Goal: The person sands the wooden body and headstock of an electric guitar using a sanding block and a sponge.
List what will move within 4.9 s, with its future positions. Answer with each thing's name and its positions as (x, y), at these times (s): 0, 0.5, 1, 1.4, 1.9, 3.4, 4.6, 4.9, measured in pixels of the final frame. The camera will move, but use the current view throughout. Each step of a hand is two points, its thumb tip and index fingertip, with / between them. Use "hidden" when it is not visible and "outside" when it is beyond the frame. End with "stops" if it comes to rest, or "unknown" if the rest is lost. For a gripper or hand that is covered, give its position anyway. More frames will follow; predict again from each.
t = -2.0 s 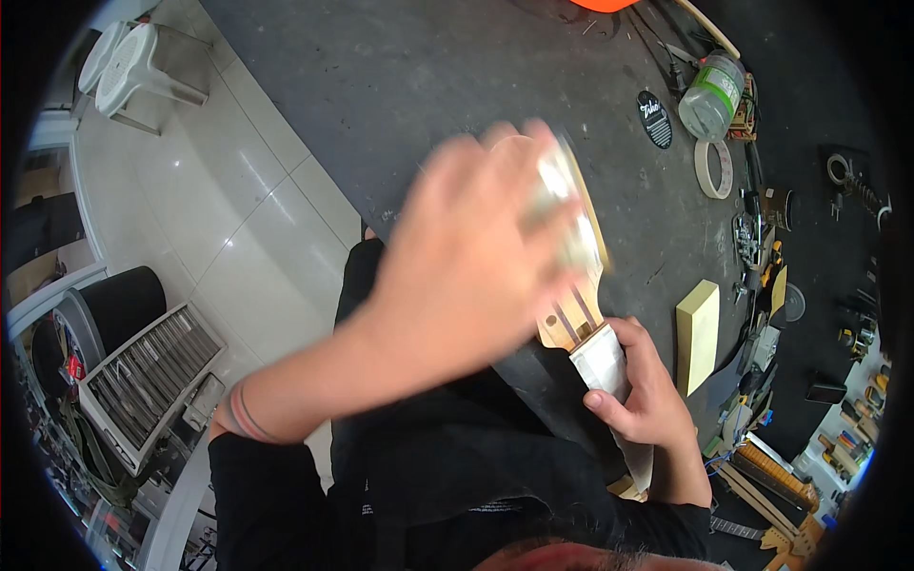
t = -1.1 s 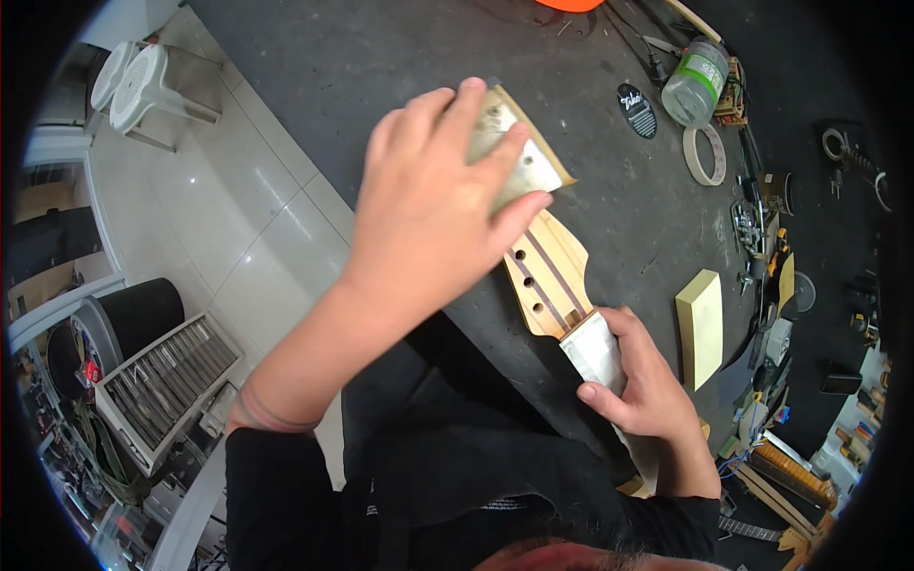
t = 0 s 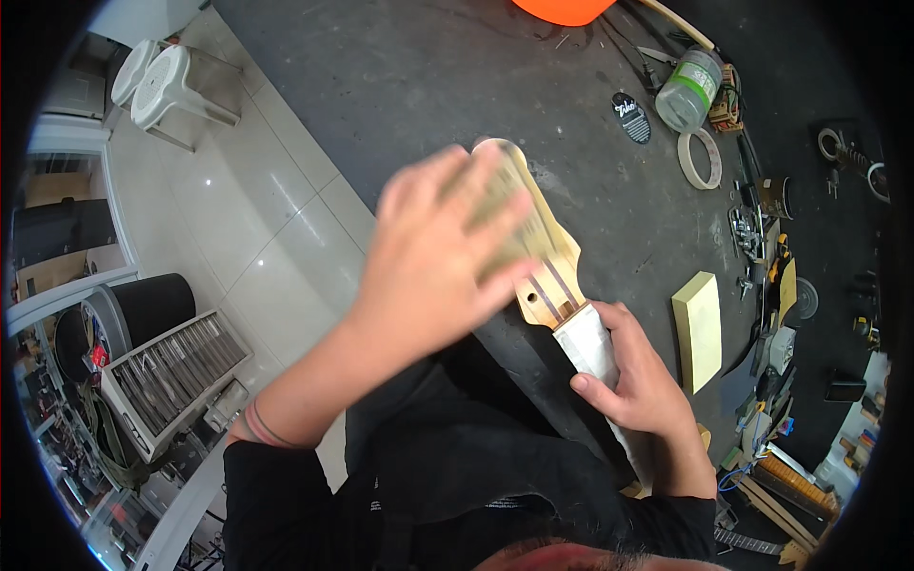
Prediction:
square sanding block with gray sandpaper: (491, 217) (520, 229) (518, 191) (478, 210) (524, 237) (526, 261) (527, 232) (526, 212)
left hand: (519, 264)/(521, 199) (540, 265)/(540, 200) (534, 236)/(528, 171) (515, 248)/(510, 182) (536, 268)/(540, 200) (541, 307)/(548, 249) (545, 261)/(544, 206) (545, 251)/(543, 195)
right hand: (575, 384)/(584, 304) (573, 384)/(584, 305) (574, 383)/(584, 303) (574, 383)/(583, 305) (571, 382)/(583, 302) (572, 371)/(581, 295) (583, 353)/(581, 295) (586, 354)/(577, 295)

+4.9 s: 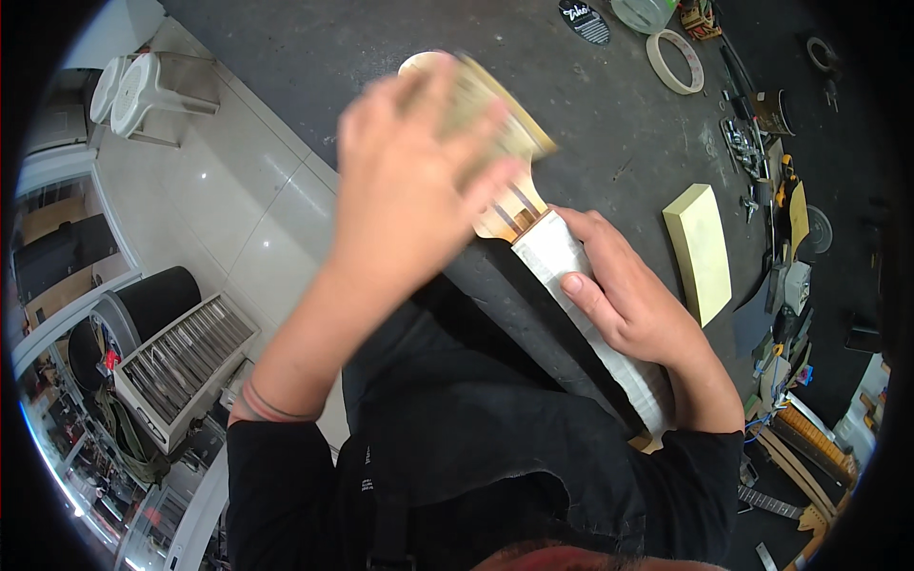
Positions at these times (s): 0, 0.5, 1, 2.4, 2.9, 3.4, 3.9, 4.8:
square sanding block with gray sandpaper: (474, 126) (508, 144) (513, 146) (460, 147) (473, 156) (462, 122) (407, 61) (182, 170)
pale yellow rectangular sponge: (698, 253) (698, 253) (698, 253) (698, 253) (698, 253) (698, 253) (698, 253) (410, 50)
left hand: (502, 165)/(491, 106) (537, 190)/(530, 133) (548, 197)/(542, 137) (494, 200)/(483, 138) (506, 201)/(492, 144) (497, 166)/(479, 105) (445, 87)/(417, 35) (121, 203)/(166, 117)
right hand: (565, 277)/(551, 214) (572, 271)/(553, 214) (574, 271)/(558, 211) (573, 270)/(552, 210) (573, 269)/(554, 210) (573, 272)/(553, 212) (583, 282)/(569, 208) (431, 76)/(383, 27)

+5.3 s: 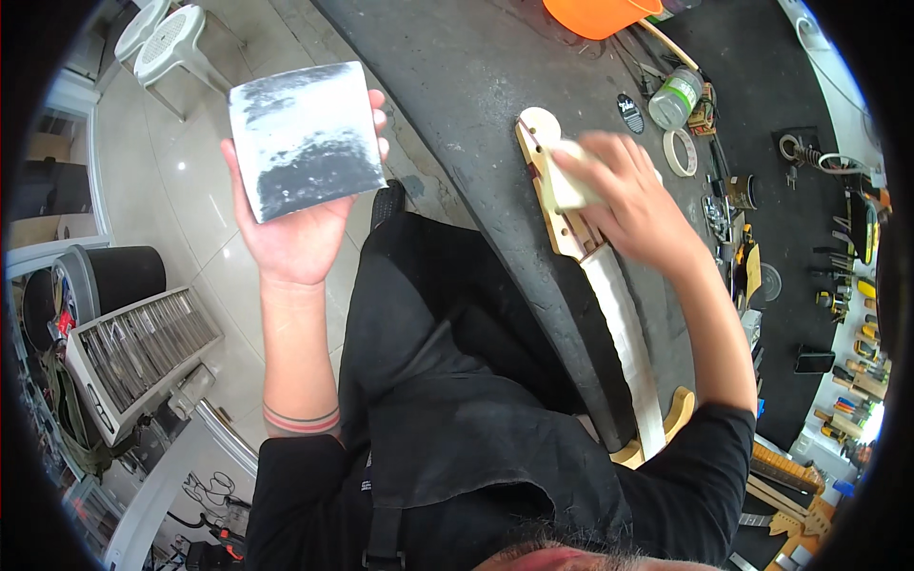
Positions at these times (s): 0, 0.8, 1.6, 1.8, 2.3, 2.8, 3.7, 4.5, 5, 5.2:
square sanding block with gray sandpaper: (307, 138) (370, 255) (477, 109) (506, 140) (523, 204) (528, 206) (518, 205) (514, 185) (540, 191) (560, 208)
pale yellow rectangular sponge: (576, 177) (671, 241) (688, 263) stops
left hand: (214, 145)/(321, 79) (249, 250)/(406, 165) (489, 148)/(489, 82) (509, 180)/(528, 119) (530, 244)/(555, 195) (539, 258)/(555, 198) (532, 251)/(545, 199) (527, 226)/(539, 173) (549, 217)/(553, 166) (575, 245)/(583, 198)
right hand: (586, 202)/(554, 153) (671, 252)/(683, 212) (598, 205)/(575, 200) (593, 207)/(570, 196) (593, 203)/(570, 194) (596, 211)/(573, 203) (599, 208)/(578, 187) (599, 209)/(582, 177) (603, 205)/(591, 168) (607, 201)/(599, 163)

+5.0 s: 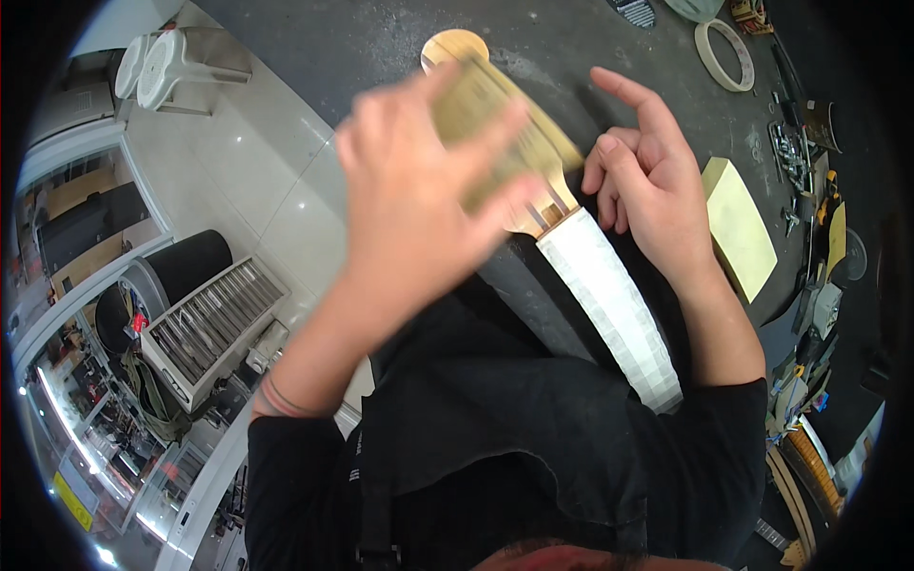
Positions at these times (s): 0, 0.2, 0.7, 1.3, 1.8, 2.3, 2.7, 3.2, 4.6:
square sanding block with gray sandpaper: (494, 138) (524, 159) (515, 122) (535, 124) (548, 139) (544, 137) (453, 57) (481, 109) (462, 138)
left hand: (516, 170)/(508, 101) (555, 207)/(557, 139) (548, 167)/(541, 97) (570, 173)/(565, 103) (578, 193)/(577, 125) (578, 191)/(578, 123) (490, 89)/(477, 29) (527, 175)/(526, 101) (500, 185)/(496, 112)
right hand: (603, 143)/(585, 89) (607, 136)/(595, 79) (619, 130)/(614, 72) (676, 139)/(674, 88) (670, 132)/(669, 82) (662, 129)/(659, 80) (662, 126)/(660, 76) (660, 132)/(658, 87) (658, 127)/(658, 84)

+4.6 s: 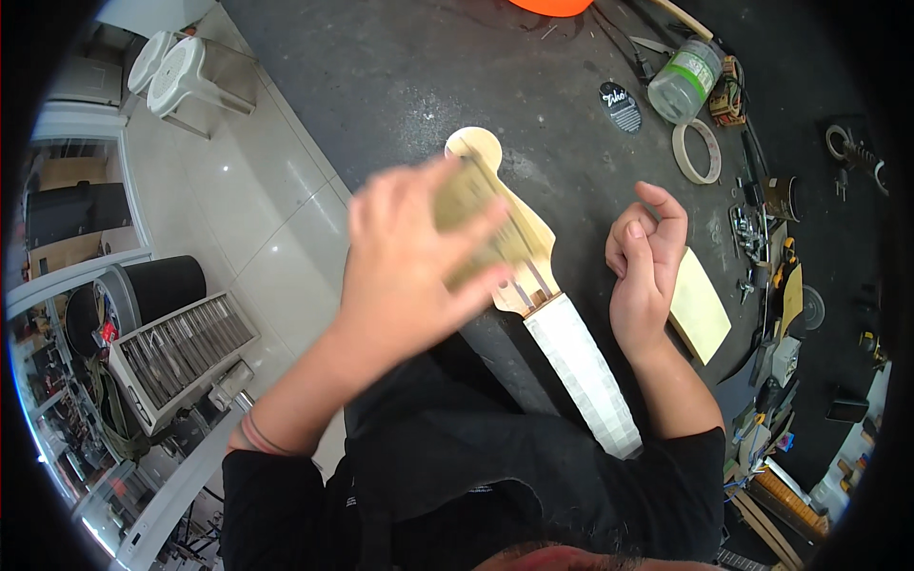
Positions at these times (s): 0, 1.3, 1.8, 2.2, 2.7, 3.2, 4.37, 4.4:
square sanding block with gray sandpaper: (466, 223) (471, 191) (456, 158) (518, 230) (529, 234) (445, 118) (308, 161) (305, 162)
left hand: (493, 267)/(499, 204) (487, 235)/(490, 171) (474, 196)/(473, 139) (536, 274)/(546, 216) (547, 285)/(561, 229) (473, 141)/(452, 81) (231, 144)/(316, 61) (227, 147)/(314, 63)

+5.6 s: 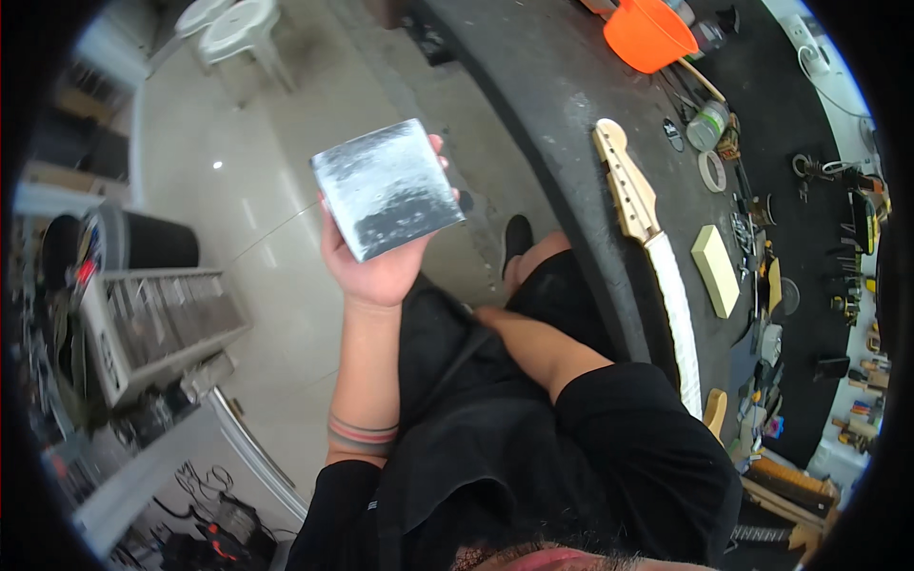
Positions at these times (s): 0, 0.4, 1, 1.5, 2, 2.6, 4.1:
square sanding block with gray sandpaper: (386, 188) (432, 111) (391, 19) (414, 76) (505, 58) (478, 59) (548, 37)
pale yellow rectangular sponge: (715, 270) (715, 270) (715, 270) (697, 267) (660, 26) (640, 20) (650, 24)
left hand: (308, 193)/(394, 131) (364, 86)/(454, 74) (318, 7)/outside (347, 55)/(430, 46) (439, 20)/(521, 33) (410, 23)/(493, 32) outside/(567, 17)
right hand: (463, 288)/(472, 281) (435, 304)/(450, 302) (403, 179)/(412, 177) (684, 300)/(705, 264) (669, 45)/(663, 27) (654, 36)/(653, 27) (638, 41)/(651, 27)

